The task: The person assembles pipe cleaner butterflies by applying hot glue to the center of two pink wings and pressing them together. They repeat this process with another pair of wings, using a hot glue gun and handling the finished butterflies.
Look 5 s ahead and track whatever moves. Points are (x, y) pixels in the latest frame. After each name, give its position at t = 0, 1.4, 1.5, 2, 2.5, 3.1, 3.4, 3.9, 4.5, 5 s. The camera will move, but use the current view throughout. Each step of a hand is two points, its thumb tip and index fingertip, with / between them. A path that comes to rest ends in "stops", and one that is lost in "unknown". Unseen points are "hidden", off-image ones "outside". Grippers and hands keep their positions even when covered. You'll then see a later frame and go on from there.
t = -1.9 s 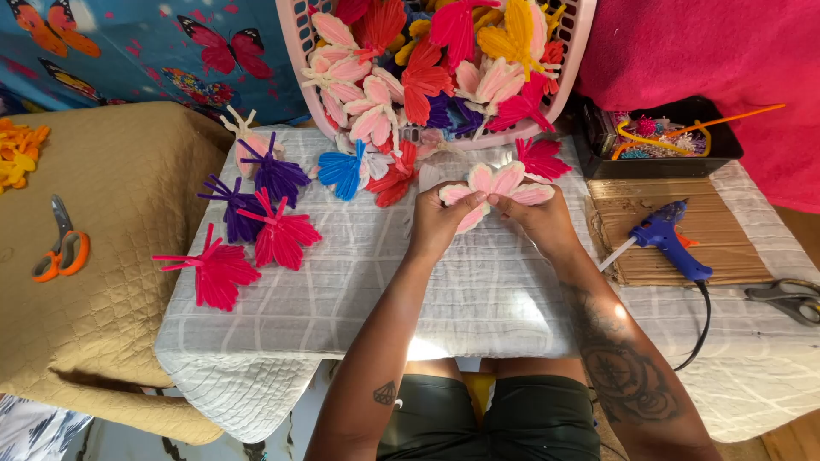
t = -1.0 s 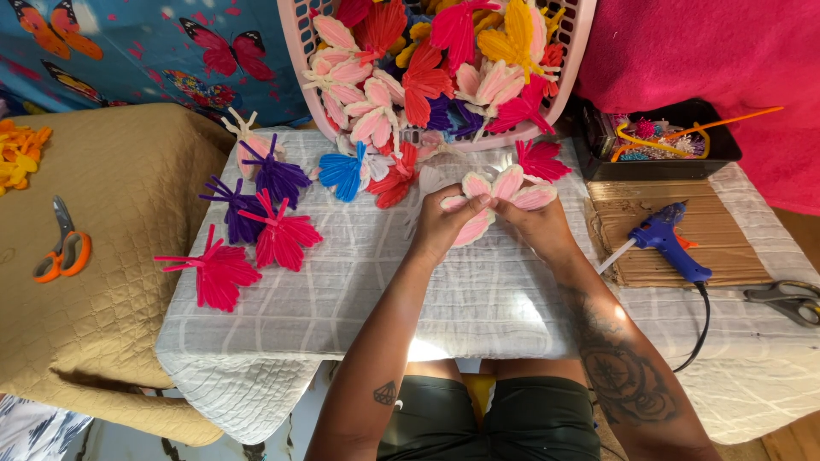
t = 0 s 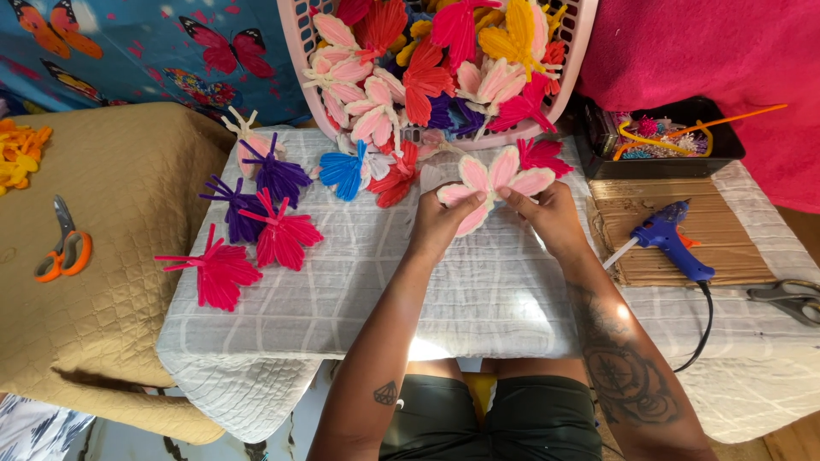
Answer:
pink and white pipe cleaner butterfly: (492, 188) (479, 182) (482, 182) (496, 194) (497, 195) (501, 197) (499, 209) (487, 202) stops
blue hot glue gun: (666, 232) (666, 232) (666, 232) (666, 232) (666, 232) (666, 232) (666, 232) (666, 232) (674, 240) (729, 194)
left hand: (490, 195)/(479, 186) (478, 186)/(471, 190) (480, 189)/(472, 190) (497, 197)/(481, 190) (498, 201)/(483, 189) (483, 187)/(486, 186) (493, 196)/(490, 198) (470, 186)/(468, 189) stops
right hand: (501, 194)/(514, 200) (540, 167)/(538, 161) (525, 170)/(534, 155) (494, 193)/(505, 190) (494, 196)/(504, 188) (508, 193)/(513, 169) (502, 199)/(507, 166) (626, 169)/(617, 200) (657, 259)/(690, 249) (661, 198)/(659, 189)

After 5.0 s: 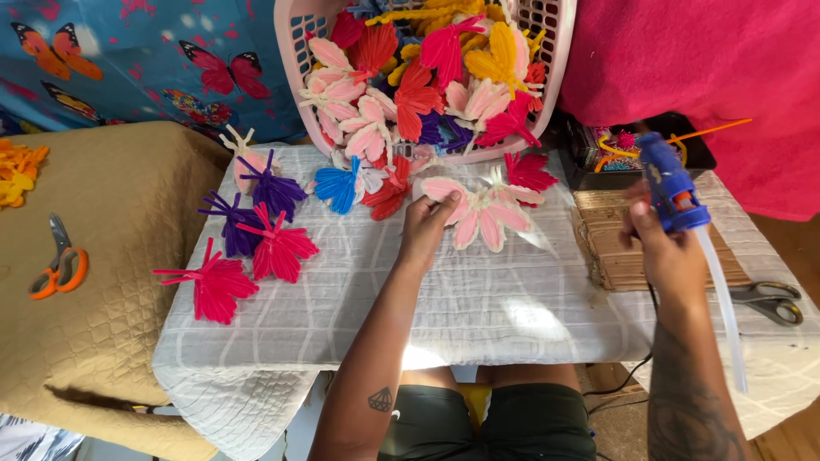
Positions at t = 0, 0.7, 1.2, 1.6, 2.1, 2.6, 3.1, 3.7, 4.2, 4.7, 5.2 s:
blue hot glue gun: (671, 190) (543, 186) (540, 192) stops
left hand: (457, 194)/(460, 203) (465, 204)/(459, 203) (467, 202)/(463, 198) (469, 204)/(466, 198) (471, 204)/(466, 199) (470, 204)/(467, 198) (464, 204)/(461, 200) (463, 203)/(459, 200) (463, 200)/(459, 197) stops
right hand: (636, 204)/(634, 195) (538, 191)/(529, 204) (525, 198)/(527, 220) (524, 197)/(525, 223) (528, 199)/(528, 223) (527, 199)/(530, 225) (526, 198)/(529, 226) (526, 201)/(532, 228) stops

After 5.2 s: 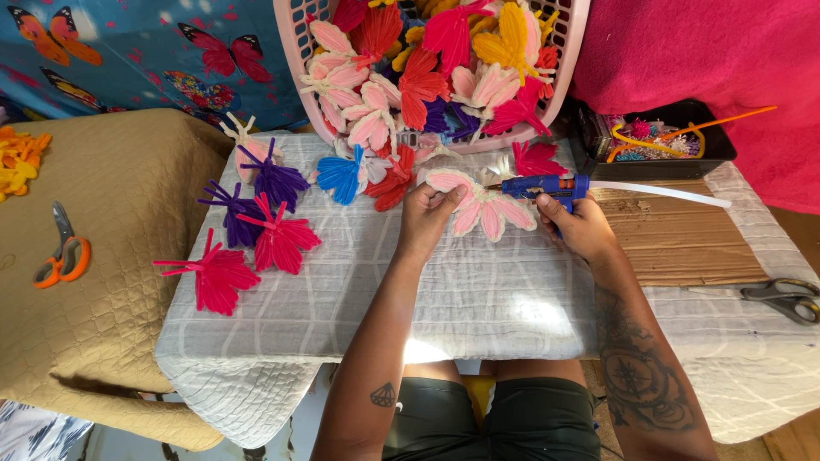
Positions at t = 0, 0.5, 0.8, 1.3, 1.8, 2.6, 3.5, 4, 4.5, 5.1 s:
pink and white pipe cleaner butterfly: (482, 204) (481, 203) (481, 203) (481, 202) (475, 192) (475, 190) (479, 187) (488, 190) stops
blue hot glue gun: (548, 188) (548, 189) (546, 189) (564, 180) (682, 209) (680, 228) stops
left hand: (467, 186)/(463, 185) (467, 187)/(462, 184) (466, 188)/(463, 186) (468, 188)/(464, 184) (456, 184)/(454, 177) (459, 181)/(453, 170) (465, 184)/(465, 175) (474, 191)/(476, 180) stops
right hand: (537, 195)/(545, 224) (536, 197)/(545, 225) (534, 198)/(545, 224) (546, 187)/(550, 211) (683, 242)/(687, 211) (539, 215)/(556, 170) (491, 186)/(497, 174) (494, 188)/(506, 179) (497, 187)/(503, 180) (491, 194)/(494, 185)

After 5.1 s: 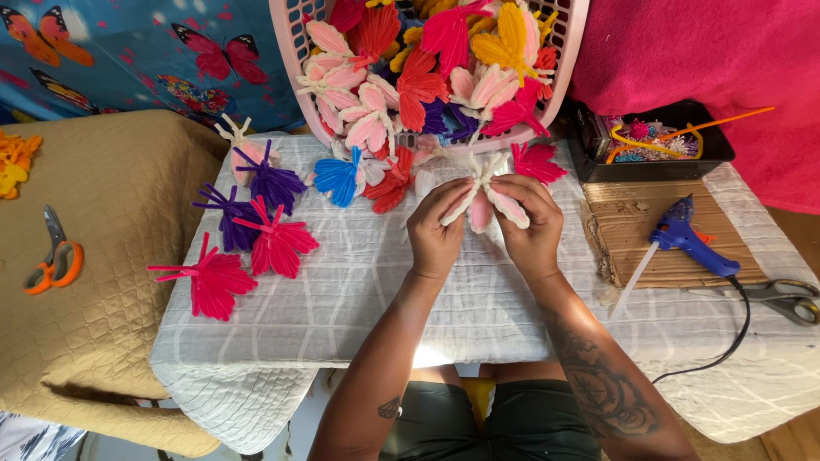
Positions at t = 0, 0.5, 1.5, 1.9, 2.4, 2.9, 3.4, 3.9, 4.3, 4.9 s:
pink and white pipe cleaner butterfly: (482, 197) (484, 199) (487, 202) (487, 203) (488, 203) (495, 204) stops
left hand: (469, 194)/(474, 185) (472, 198)/(479, 192) (476, 202)/(484, 199) (477, 204)/(486, 200) (479, 202)/(486, 200) (485, 208)/(491, 203) stops

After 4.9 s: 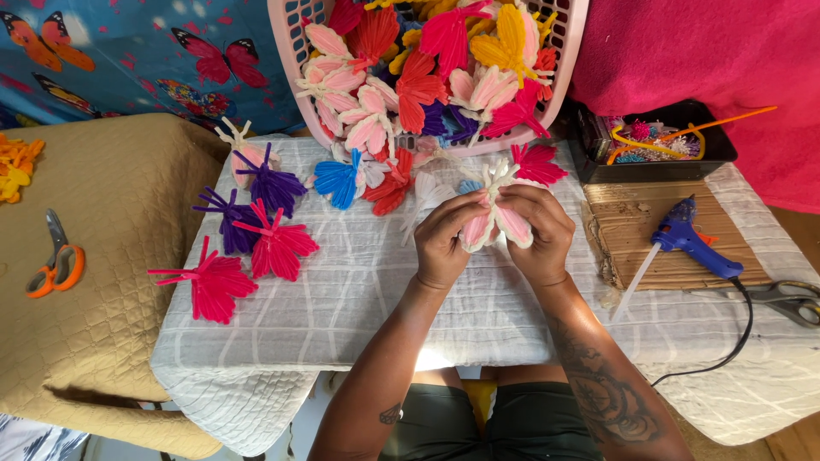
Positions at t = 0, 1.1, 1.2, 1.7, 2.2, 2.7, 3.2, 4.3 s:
pink and white pipe cleaner butterfly: (493, 211) (494, 213) (494, 213) (493, 213) (495, 207) (494, 181) (491, 186) (493, 189)
left hand: (482, 211)/(492, 210) (482, 213)/(491, 215) (482, 214)/(491, 216) (480, 213)/(491, 216) (481, 205)/(493, 207) (482, 181)/(492, 179) (479, 186)/(487, 187) (481, 188)/(489, 189)
right hand: (499, 202)/(496, 204) (501, 200)/(497, 208) (501, 201)/(497, 208) (501, 203)/(496, 208) (500, 195)/(497, 202) (496, 174)/(497, 175) (494, 182)/(495, 182) (496, 183)/(494, 184)

